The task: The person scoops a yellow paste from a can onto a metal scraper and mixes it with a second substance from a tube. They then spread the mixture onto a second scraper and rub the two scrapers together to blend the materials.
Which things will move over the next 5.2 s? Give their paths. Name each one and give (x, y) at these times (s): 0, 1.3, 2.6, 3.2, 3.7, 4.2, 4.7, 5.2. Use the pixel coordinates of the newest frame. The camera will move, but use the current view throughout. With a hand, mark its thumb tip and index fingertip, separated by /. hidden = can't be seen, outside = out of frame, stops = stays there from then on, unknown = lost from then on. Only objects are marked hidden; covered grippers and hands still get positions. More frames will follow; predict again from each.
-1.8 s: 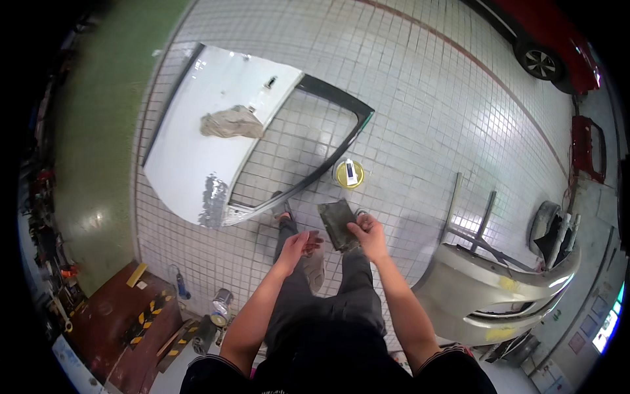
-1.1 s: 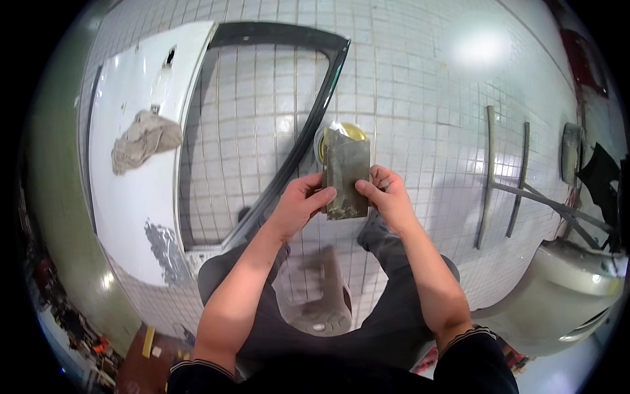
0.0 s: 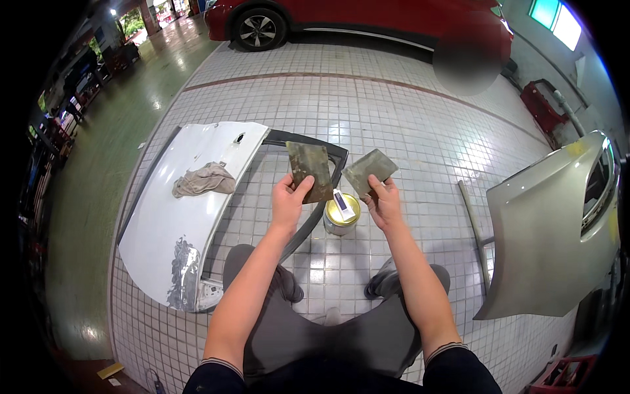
metal scraper with yellowish residue: (310, 171) (317, 173) (345, 157) (329, 167) (333, 167) (327, 158) (328, 165) (331, 166)
gray-brown metal scraper: (370, 172) (356, 170) (348, 198) (332, 214) (338, 187) (340, 194) (336, 217) (333, 212)
left hand: (310, 178)/(311, 175) (325, 170)/(296, 159) (350, 173)/(328, 134) (331, 181)/(316, 152) (330, 177)/(329, 161) (333, 170)/(317, 147) (332, 178)/(319, 156) (334, 179)/(321, 159)
right hand: (372, 177)/(372, 171) (344, 184)/(347, 177) (345, 199)/(339, 190) (325, 205)/(324, 205) (323, 193)/(325, 184) (330, 191)/(337, 177) (333, 196)/(333, 190) (334, 190)/(333, 187)

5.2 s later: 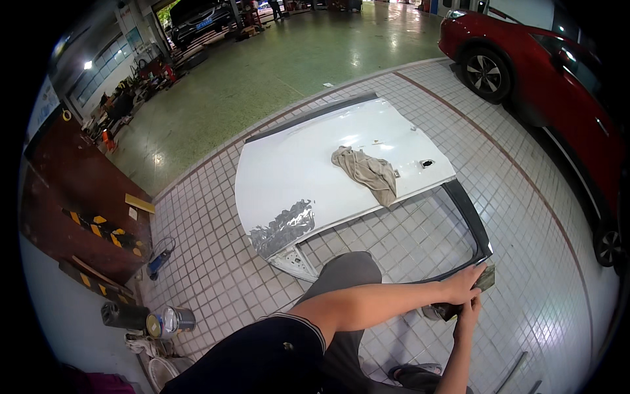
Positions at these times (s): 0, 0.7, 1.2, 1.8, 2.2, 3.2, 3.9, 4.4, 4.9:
metal scraper with yellowish residue: (484, 278) (467, 268) (470, 266) (470, 263) (471, 263) (478, 265) (484, 289) (491, 278) (490, 270)
gray-brown metal scraper: (448, 309) (479, 306) (472, 299) (470, 296) (458, 300) (460, 304) (441, 318) (458, 312) (471, 311)
left hand: (477, 291)/(482, 265) (474, 269)/(460, 249) (473, 276)/(464, 253) (475, 272)/(468, 247) (473, 272)/(469, 250) (474, 276)/(472, 249) (473, 296)/(486, 279) (481, 289)/(487, 266) (483, 282)/(484, 258)
right hand: (467, 295)/(466, 289) (488, 299)/(479, 302) (482, 292)/(476, 284) (471, 288)/(478, 282) (467, 289)/(470, 285) (467, 295)/(472, 289) (453, 304)/(456, 294) (471, 296)/(483, 288) (476, 310)/(483, 294)

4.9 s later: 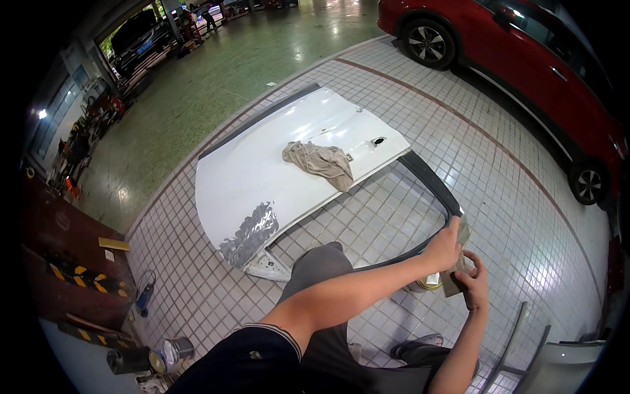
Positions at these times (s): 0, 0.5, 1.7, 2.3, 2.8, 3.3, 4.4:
metal scraper with yellowish residue: (463, 232) (445, 225) (451, 232) (452, 234) (456, 235) (452, 225) (458, 239)
gray-brown metal scraper: (453, 278) (474, 248) (450, 267) (456, 267) (447, 275) (471, 259) (468, 260)
left hand: (459, 246)/(454, 222) (453, 225)/(433, 203) (455, 239)/(447, 216) (457, 239)/(446, 215) (460, 242)/(453, 220) (461, 229)/(449, 209) (458, 244)/(455, 226)
right hand: (457, 275)/(462, 258) (449, 264)/(460, 251) (446, 261)/(446, 256) (455, 257)/(463, 249) (447, 264)/(455, 254) (477, 255)/(483, 252) (464, 260)/(480, 257)

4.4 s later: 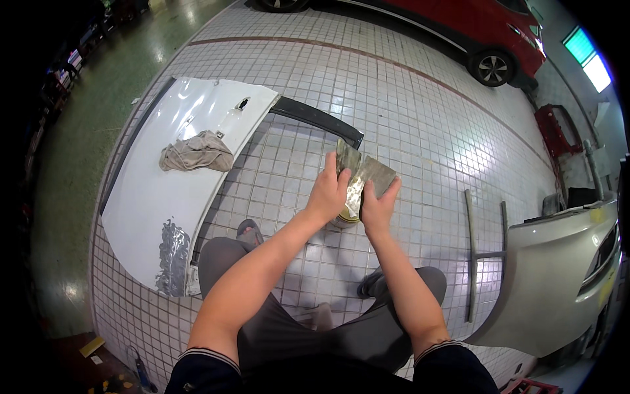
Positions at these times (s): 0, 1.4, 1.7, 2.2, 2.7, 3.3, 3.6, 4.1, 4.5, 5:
metal scraper with yellowish residue: (348, 165) (362, 193) (365, 186) (361, 181) (353, 165) (351, 183) (359, 182) (354, 185) (353, 187) (336, 209)
gray-brown metal scraper: (374, 181) (418, 176) (407, 178) (392, 180) (394, 175) (395, 176) (393, 177) (387, 178) (387, 178) (367, 188)
left hand: (350, 171)/(340, 154) (363, 194)/(362, 182) (366, 186)/(369, 177) (351, 169)/(359, 174) (343, 164)/(338, 137) (353, 187)/(368, 171) (361, 193)/(370, 177) (360, 191)/(363, 175) (361, 194)/(365, 170) (349, 208)/(354, 196)
right hand: (369, 182)/(386, 172) (424, 170)/(423, 168) (413, 170)/(412, 162) (387, 179)/(400, 161) (393, 171)/(405, 158) (395, 168)/(404, 160) (390, 170)/(404, 161) (385, 171)/(399, 161) (381, 172)/(397, 161) (359, 188)/(375, 173)

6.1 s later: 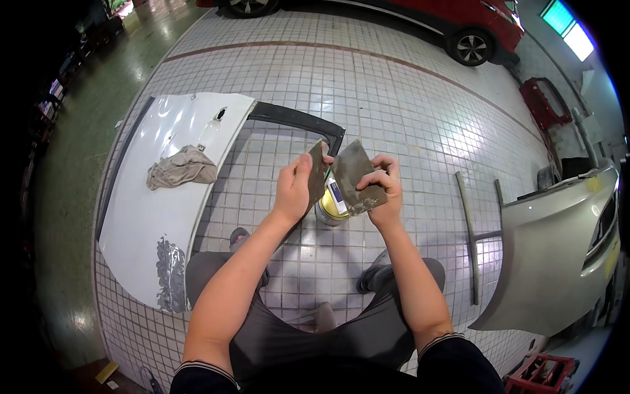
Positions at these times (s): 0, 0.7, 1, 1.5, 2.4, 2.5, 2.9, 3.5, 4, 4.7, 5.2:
metal scraper with yellowish residue: (316, 175) (321, 173) (326, 180) (324, 186) (311, 219) (311, 219) (326, 184) (327, 182) (319, 172) (307, 172) (305, 172)
gray-brown metal scraper: (357, 178) (352, 168) (360, 175) (359, 181) (341, 200) (340, 200) (358, 182) (355, 175) (337, 198) (359, 178) (353, 179)
left hand: (306, 153)/(325, 147) (328, 178)/(330, 163) (334, 185)/(338, 165) (331, 193)/(340, 168) (323, 216)/(327, 206) (323, 217)/(328, 207) (338, 196)/(329, 160) (328, 178)/(323, 147) (318, 170)/(316, 147) (316, 158)/(293, 150) (315, 158)/(292, 149)
right hand: (358, 186)/(360, 184) (348, 174)/(376, 145) (354, 169)/(363, 157) (352, 176)/(358, 167) (330, 201)/(332, 192) (329, 202)/(331, 192) (351, 180)/(357, 168) (350, 182)/(351, 167) (343, 200)/(341, 194) (342, 184)/(347, 173) (334, 190)/(340, 177)

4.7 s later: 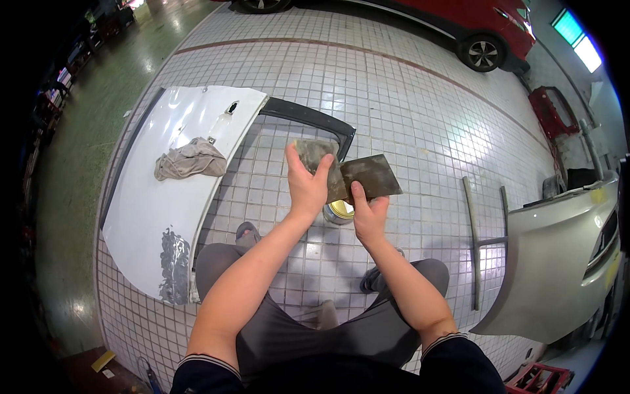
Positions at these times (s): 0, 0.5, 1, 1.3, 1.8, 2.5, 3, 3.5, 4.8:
metal scraper with yellowish residue: (321, 169) (319, 169) (319, 171) (319, 175) (332, 174) (328, 170) (336, 177) (348, 191) (344, 183)
gray-brown metal scraper: (371, 178) (366, 178) (349, 184) (341, 194) (340, 206) (361, 176) (385, 170) (384, 172) (379, 173)
left hand: (330, 155)/(307, 147) (329, 156)/(306, 146) (328, 163)/(306, 148) (328, 167)/(309, 152) (334, 169)/(325, 157) (327, 155)/(313, 129) (335, 161)/(323, 129) (363, 195)/(355, 162) (353, 192)/(357, 167)
right hand: (355, 183)/(359, 173) (346, 189)/(353, 176) (337, 196)/(344, 171) (334, 199)/(336, 180) (334, 209)/(334, 195) (358, 181)/(361, 174) (386, 167)/(390, 155) (383, 168)/(385, 158) (378, 168)/(385, 157)

